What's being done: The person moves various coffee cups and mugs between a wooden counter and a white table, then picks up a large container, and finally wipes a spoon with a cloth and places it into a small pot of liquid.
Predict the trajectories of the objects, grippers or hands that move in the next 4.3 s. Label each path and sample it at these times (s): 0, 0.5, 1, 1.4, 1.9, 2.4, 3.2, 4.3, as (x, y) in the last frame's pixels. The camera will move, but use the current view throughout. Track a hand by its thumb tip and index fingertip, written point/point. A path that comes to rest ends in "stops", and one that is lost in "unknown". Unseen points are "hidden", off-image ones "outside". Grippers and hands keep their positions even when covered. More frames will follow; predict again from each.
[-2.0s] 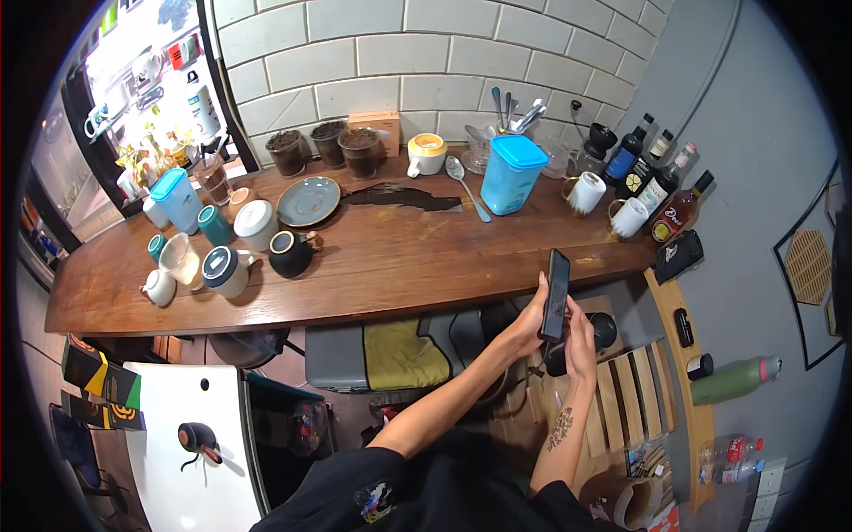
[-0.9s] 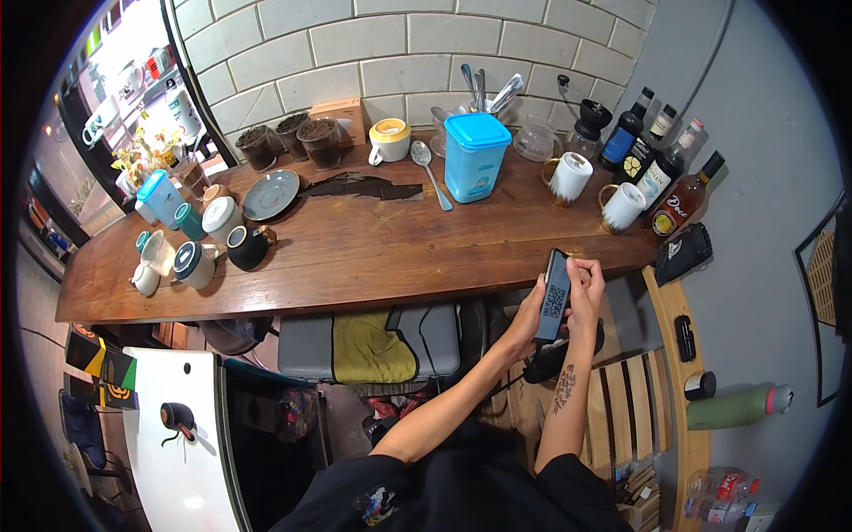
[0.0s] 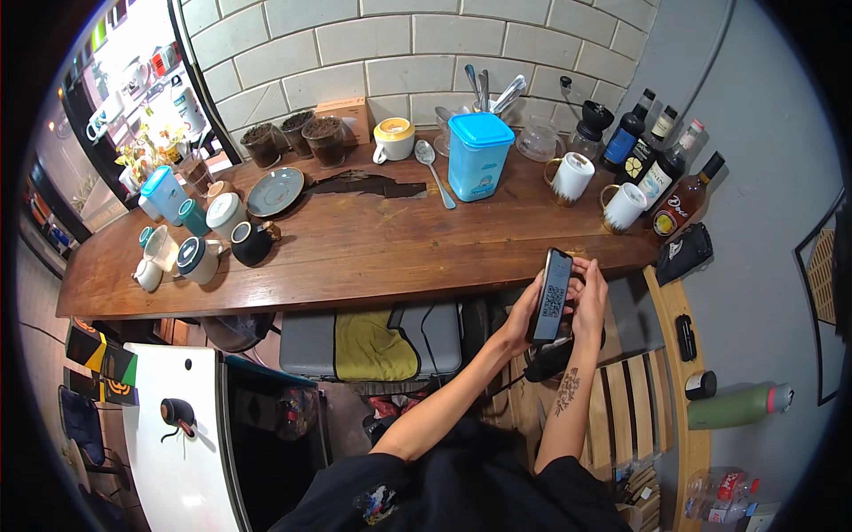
black smartphone: (551, 295) (541, 292) (550, 260) (586, 234) (599, 241) (626, 254) (647, 239) (624, 149)
white mug with gold rim and handle: (623, 206) (623, 206) (623, 206) (623, 206) (623, 206) (623, 206) (620, 200) (499, 207)
left hand: (535, 271)/(570, 275) (521, 260)/(562, 281) (540, 243)/(553, 259) (532, 376)/(537, 349) (573, 272)/(569, 263) (572, 201)/(546, 174) (622, 221)/(613, 178) (517, 227)/(488, 185)
right hand: (593, 262)/(576, 263) (531, 323)/(556, 276) (540, 302)/(557, 259) (581, 259)/(598, 245) (592, 267)/(614, 243) (615, 284)/(641, 257) (641, 264)/(661, 238) (620, 173)/(643, 147)

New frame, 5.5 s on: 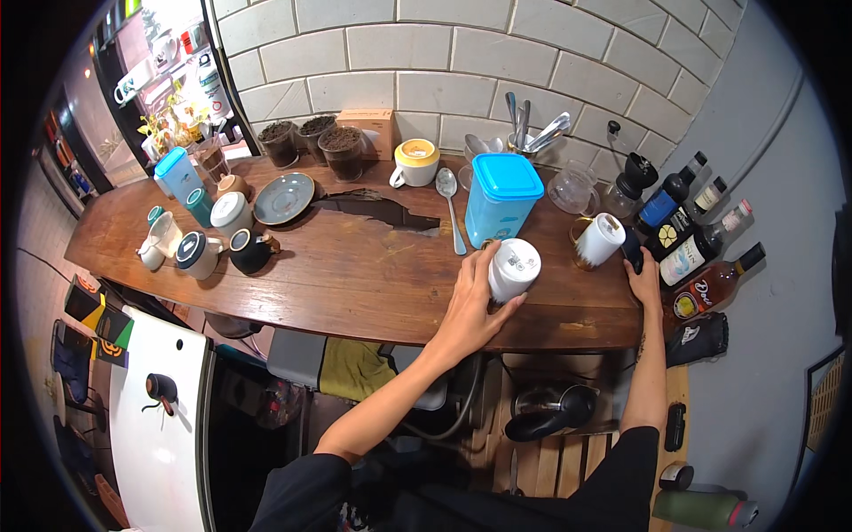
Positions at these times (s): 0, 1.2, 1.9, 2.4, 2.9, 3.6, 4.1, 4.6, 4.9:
left hand: (521, 299)/(499, 242) (487, 321)/(479, 290) (478, 317)/(470, 285) (477, 317)/(467, 286) (478, 317)/(469, 285) (469, 330)/(461, 314) (492, 333)/(483, 305) (528, 315)/(491, 254) (526, 278)/(509, 226)
right hand: (626, 262)/(642, 247) (505, 371)/(507, 362) (552, 323)/(558, 307) (546, 311)/(553, 298) (527, 319)/(534, 307) (518, 425)/(531, 433) (535, 436)/(544, 437) (563, 449)/(571, 442) (589, 427)/(605, 413)

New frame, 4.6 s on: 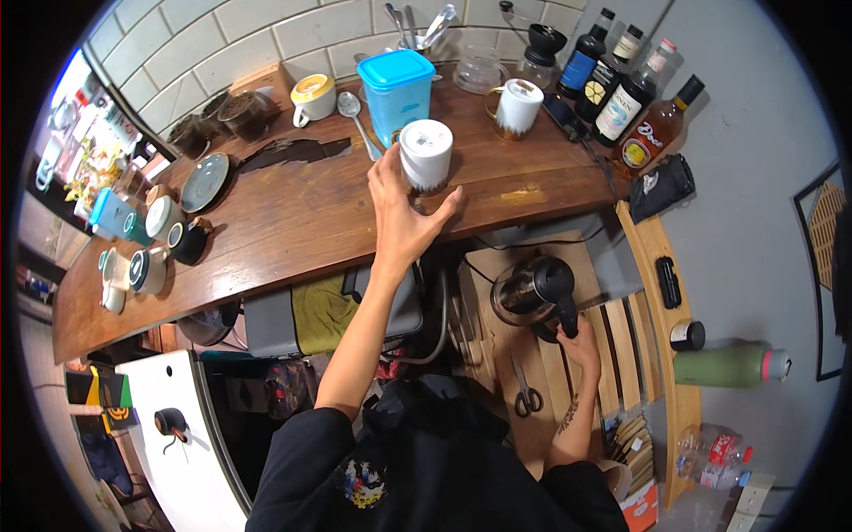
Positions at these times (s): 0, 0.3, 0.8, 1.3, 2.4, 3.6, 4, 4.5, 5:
white mug with gold rim and handle: (518, 108) (518, 108) (503, 107) (527, 83) outside outside stops
white mug with gold rim and handle: (426, 156) (424, 148) (320, 273) (243, 447) outside outside outside stops
left hand: (457, 193)/(397, 145) (443, 158)/(407, 113) (317, 302)/(280, 259) (249, 481)/(236, 430) outside outside outside (188, 486)/(181, 475) (212, 290)/(206, 271)
right hand: (560, 333)/(564, 325) (574, 300)/(586, 282) (511, 120)/(502, 74) (515, 93)/(538, 65) outside/(212, 524) outside outside (213, 479)/(210, 470) (305, 241)/(306, 237)

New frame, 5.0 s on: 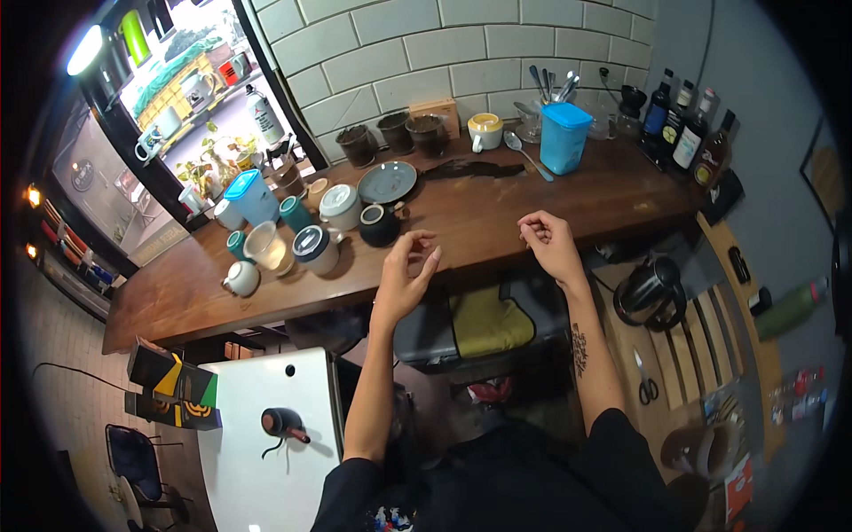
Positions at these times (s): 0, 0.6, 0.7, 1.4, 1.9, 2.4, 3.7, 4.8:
off-white ceramic mug: (341, 206) (341, 206) (350, 197) (270, 368) outside outside outside outside
black mug: (378, 225) (371, 226) (377, 223) (395, 226) outside outside outside outside
left hand: (439, 253)/(432, 237) (345, 234)/(344, 183) (354, 227)/(352, 180) (294, 391)/(269, 357) outside outside outside (309, 211)/(301, 181)
right hand: (524, 224)/(522, 222) (380, 253)/(368, 212) (385, 250)/(373, 208) (425, 226)/(405, 199) outside/(268, 524) outside outside (330, 276)/(315, 230)

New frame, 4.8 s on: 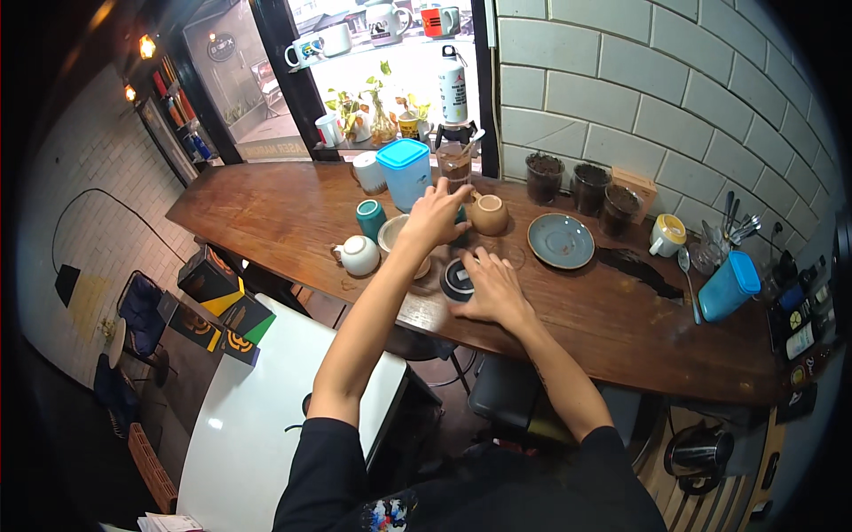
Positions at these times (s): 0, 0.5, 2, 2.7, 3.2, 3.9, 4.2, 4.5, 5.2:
white mug with navy base: (461, 279) (562, 294) outside stops
teal cup: (457, 214) (462, 207) outside outside outside stops
small round white cup: (359, 254) (359, 254) (359, 254) (359, 254) (359, 254) (370, 255) (368, 248) (267, 285) outside
tan ceramic cup: (490, 214) (490, 214) hidden hidden hidden (481, 214) (491, 212) (520, 173) (214, 502)
left hand: (464, 226)/(469, 190) (454, 217)/(474, 175) outside outside (217, 494)/(210, 483) (379, 271)/(371, 231) (379, 265)/(367, 230) (248, 288)/(253, 274) outside
right hand: (456, 309)/(462, 253) (567, 321)/(581, 256) outside/(227, 526) outside (242, 478)/(230, 452) (474, 243)/(485, 199) (487, 229)/(497, 189) (492, 182)/(521, 158) (231, 507)/(215, 476)

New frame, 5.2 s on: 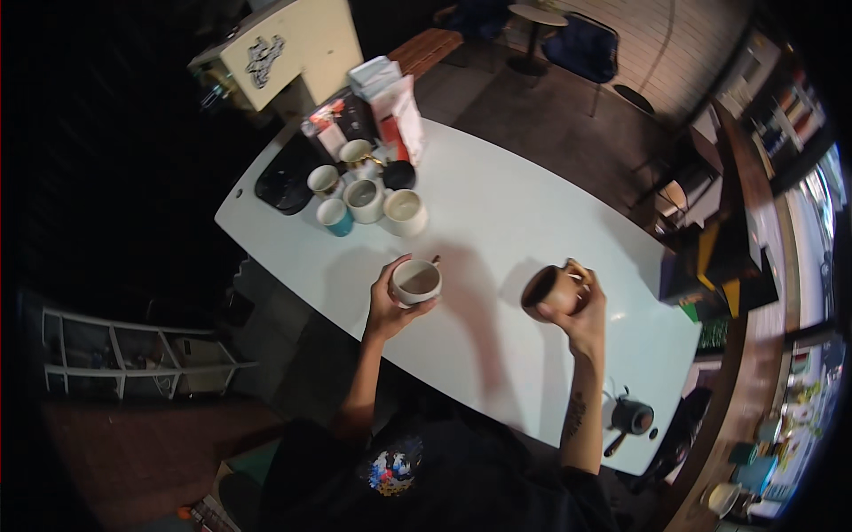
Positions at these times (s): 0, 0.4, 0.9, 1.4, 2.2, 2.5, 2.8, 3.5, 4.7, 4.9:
teal cup: (743, 456) (743, 456) (743, 456) (743, 456) (743, 456) (743, 456) (739, 450) (768, 431) (545, 348) (511, 317)
small round white cup: (415, 282) (362, 249) (373, 247) (378, 243) stops
tan ceramic cup: (550, 293) (464, 210) (443, 191) stops
clear plastic cup with yellowish contents: (724, 499) (724, 499) (724, 499) (724, 499) (724, 499) (724, 499) (724, 499) (712, 518) hidden hidden
plain white mug with brown handle: (769, 432) (769, 432) (769, 432) (769, 432) (769, 432) (769, 432) (769, 432) (769, 432) (779, 415) (781, 412)
left hand: (438, 303)/(413, 259) (387, 264)/(355, 239) (398, 264)/(364, 239) (403, 260)/(367, 232) (663, 368)/(679, 355) (731, 459)/(751, 457) (723, 446)/(741, 458) (761, 440)/(774, 412) (561, 363)/(546, 327) (532, 336)/(516, 300)
right hand: (537, 309)/(565, 267) (461, 224)/(483, 205) (448, 210)/(467, 193) (439, 216)/(458, 195) (682, 390)/(700, 377) (721, 513)/(729, 514) (699, 506)/(725, 498) (698, 515)/(719, 516) (781, 396)/(793, 382) (793, 397)/(802, 391)

